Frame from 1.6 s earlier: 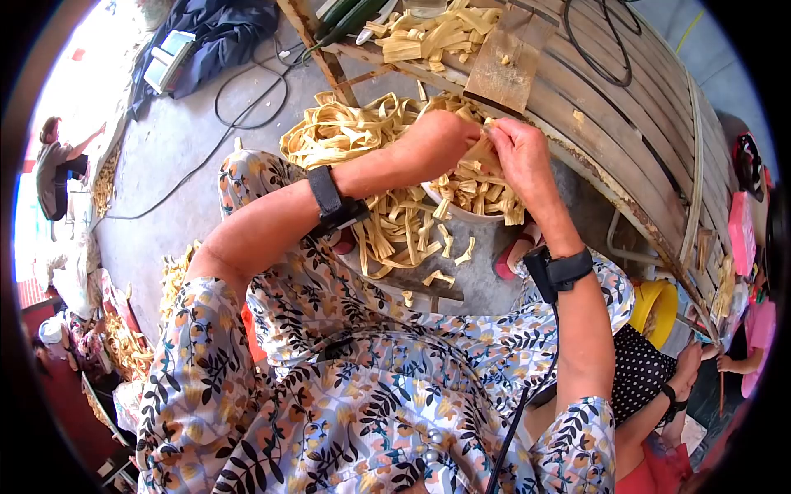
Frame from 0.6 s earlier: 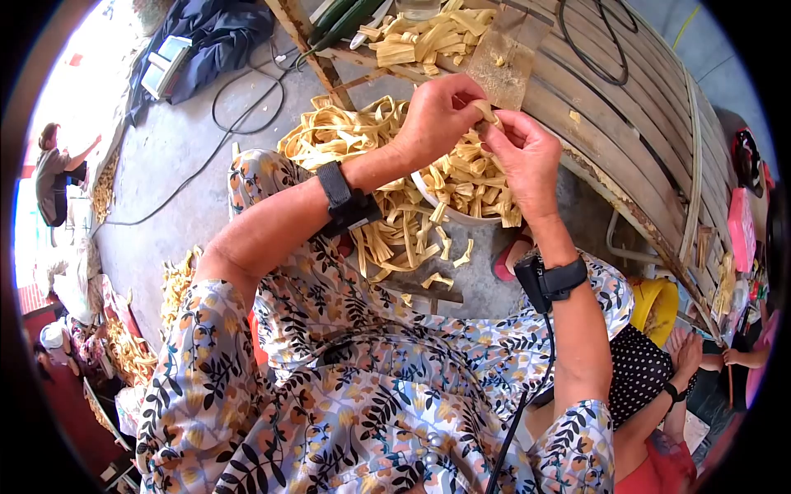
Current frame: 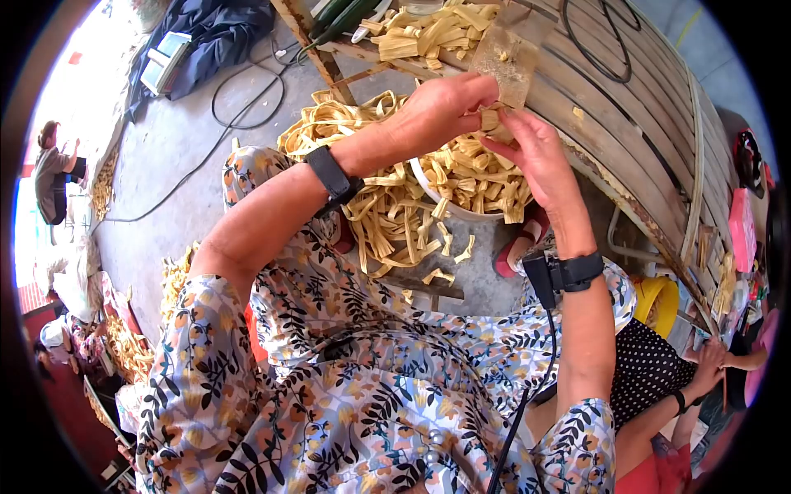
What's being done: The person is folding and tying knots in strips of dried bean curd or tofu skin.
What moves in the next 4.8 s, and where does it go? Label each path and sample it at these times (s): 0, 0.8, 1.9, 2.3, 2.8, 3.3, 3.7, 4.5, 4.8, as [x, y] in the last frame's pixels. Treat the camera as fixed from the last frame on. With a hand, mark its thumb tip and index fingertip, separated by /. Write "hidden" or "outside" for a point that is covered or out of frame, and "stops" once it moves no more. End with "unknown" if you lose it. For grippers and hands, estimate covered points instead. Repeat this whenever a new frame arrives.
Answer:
short tofu skin strip: [491, 120] [479, 101] [507, 145] [483, 104] [509, 40] [517, 27] [516, 28] [476, 47] [463, 59]
left hand: [475, 117]/[485, 101] [460, 63]/[439, 85] [510, 111]/[505, 142] [489, 97]/[483, 104] [497, 28]/[500, 34] [499, 15]/[500, 18] [497, 14]/[497, 17] [460, 29]/[483, 42] [455, 52]/[470, 59]
right hand: [512, 109]/[491, 107] [494, 125]/[486, 120] [523, 94]/[517, 98] [498, 117]/[489, 115] [545, 52]/[542, 47] [549, 37]/[548, 33] [542, 36]/[540, 33] [565, 59]/[562, 52] [552, 67]/[549, 57]

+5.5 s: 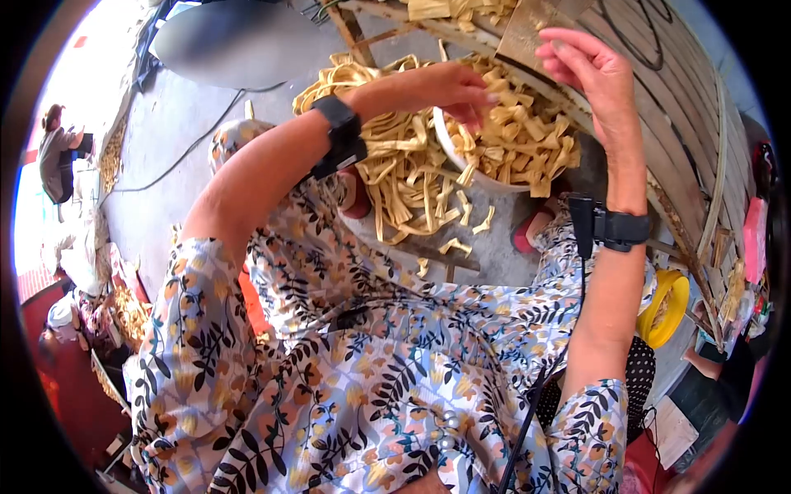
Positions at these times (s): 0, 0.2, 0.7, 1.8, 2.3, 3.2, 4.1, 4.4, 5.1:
long tofu skin strip: hidden hidden hidden [449, 131] [420, 130] [511, 84] [528, 84] [524, 85] [520, 97]
left hand: [494, 99]/[487, 108] [495, 97]/[493, 96] [396, 153]/[400, 153] outside [474, 114]/[479, 102] [502, 84]/[503, 102] [530, 84]/[523, 92] [521, 66]/[526, 83] [522, 98]/[515, 117]
right hand: [559, 48]/[547, 33] [507, 116]/[507, 99] [494, 116]/[493, 103] [479, 144]/[434, 157] [495, 120]/[484, 131] [547, 103]/[493, 105] [521, 92]/[520, 88] [546, 79]/[547, 73] [523, 81]/[520, 82]

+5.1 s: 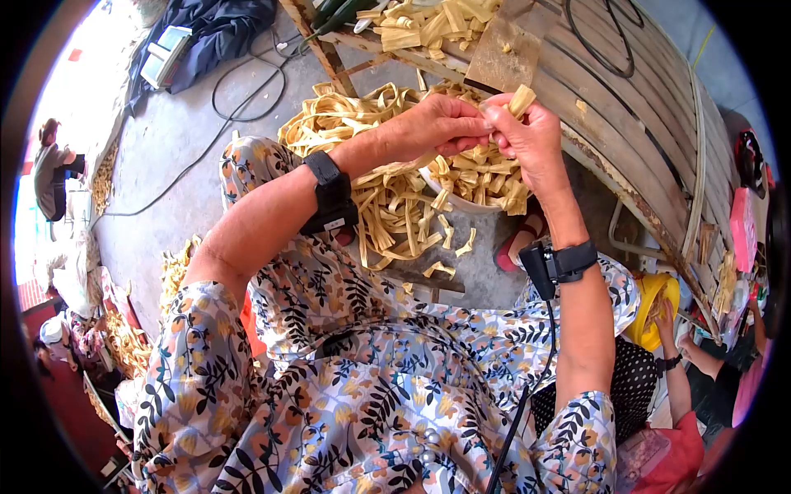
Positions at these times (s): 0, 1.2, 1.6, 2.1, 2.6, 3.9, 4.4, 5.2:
long tofu skin strip: [488, 123] [486, 103] [518, 25] [518, 16] [498, 65] [515, 108] [496, 107] [503, 100]
left hand: [489, 124]/[484, 143] [475, 102]/[473, 120] [500, 20]/[493, 28] [498, 10]/[493, 16] [492, 64]/[494, 70] [508, 106]/[512, 115] [508, 109]/[494, 108] [492, 94]/[485, 112]
right hand: [490, 108]/[488, 108] [531, 92]/[516, 95] [560, 36]/[554, 37] [552, 26]/[547, 29] [523, 105]/[523, 101] [510, 107]/[520, 90] [500, 113]/[502, 116] [559, 92]/[555, 97]

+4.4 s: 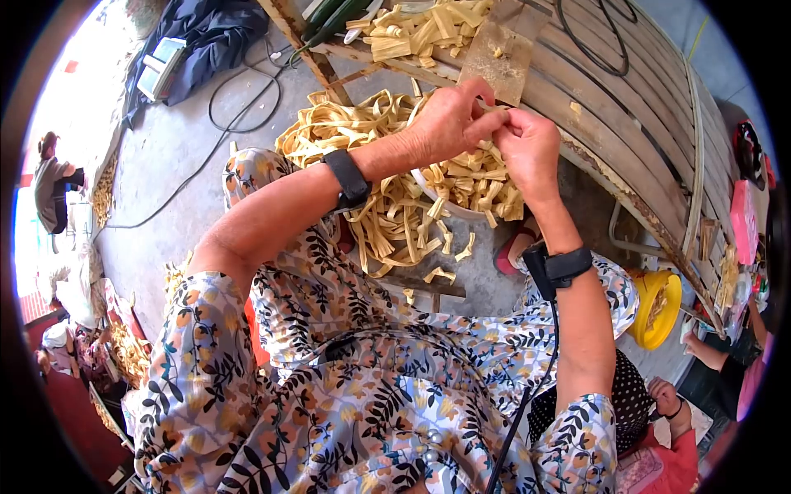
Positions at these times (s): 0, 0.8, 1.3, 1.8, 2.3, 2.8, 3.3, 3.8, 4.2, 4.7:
long tofu skin strip: [487, 114] [493, 107] [497, 107] [504, 23] [497, 27] [475, 74] [499, 131] [489, 133] [501, 117] [511, 100]
left hand: [499, 115]/[485, 115] [483, 102]/[475, 120] [484, 103]/[479, 125] [479, 16]/[473, 22] [479, 22]/[474, 26] [486, 87]/[483, 82] [476, 124]/[476, 119] [494, 119]/[508, 158] [503, 103]/[500, 112] [503, 96]/[505, 108]
right hand: [492, 119]/[493, 122] [549, 96]/[546, 101] [523, 102]/[518, 102] [545, 33]/[540, 38] [530, 37]/[530, 45] [541, 99]/[541, 108] [509, 135]/[504, 142] [488, 126]/[478, 106] [499, 116]/[499, 120] [538, 94]/[539, 88]

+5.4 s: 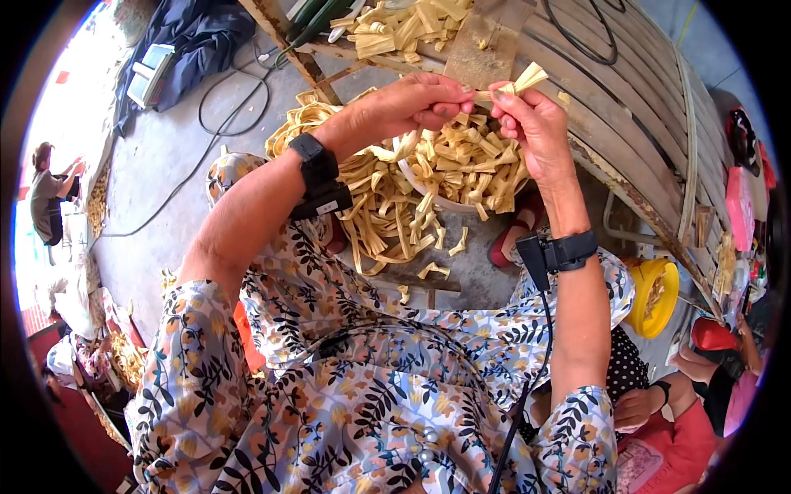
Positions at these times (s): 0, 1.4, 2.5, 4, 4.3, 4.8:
long tofu skin strip: [482, 98] [473, 29] [508, 79] [482, 101] stops
tofu skin knot: [522, 83] [523, 49] hidden hidden hidden hidden
left hand: [468, 90]/[468, 112] [468, 31]/[464, 39] [487, 64]/[495, 85] [483, 86]/[488, 90] [490, 105]/[493, 92] [477, 106]/[481, 128]
right hand: [503, 95]/[493, 89] [512, 52]/[510, 58] [529, 116]/[486, 94] [502, 94]/[498, 89] [508, 90]/[505, 88] [530, 80]/[523, 83]

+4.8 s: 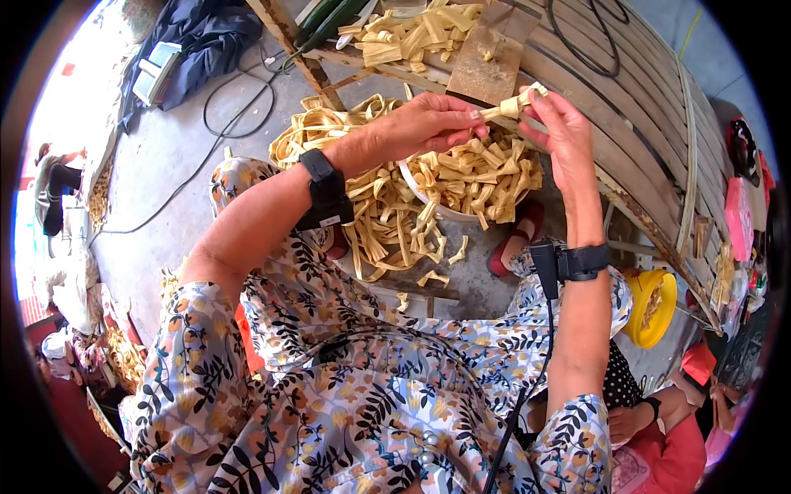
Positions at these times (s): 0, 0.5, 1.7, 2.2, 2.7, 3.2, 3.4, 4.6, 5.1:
long tofu skin strip: [492, 112] [496, 113] [497, 110] [489, 104] [496, 22] [482, 47] [494, 92] [511, 114] [492, 111]
tofu skin knot: [512, 106] [511, 103] [514, 106] [525, 94] [540, 34] [520, 77] hidden hidden hidden
left hand: [481, 118]/[484, 139] [493, 116]/[491, 132] [489, 117]/[490, 131] [474, 104]/[475, 122] [475, 18]/[471, 22] [469, 49]/[471, 49] [483, 95]/[475, 91] [474, 111]/[477, 136] [479, 108]/[490, 112]
right hand: [534, 93]/[526, 95] [505, 101]/[499, 109] [529, 88]/[524, 88] [513, 96]/[511, 97] [532, 30]/[530, 38] [519, 73]/[518, 86] [536, 96]/[538, 98] [509, 127]/[474, 116] [481, 115]/[490, 96]

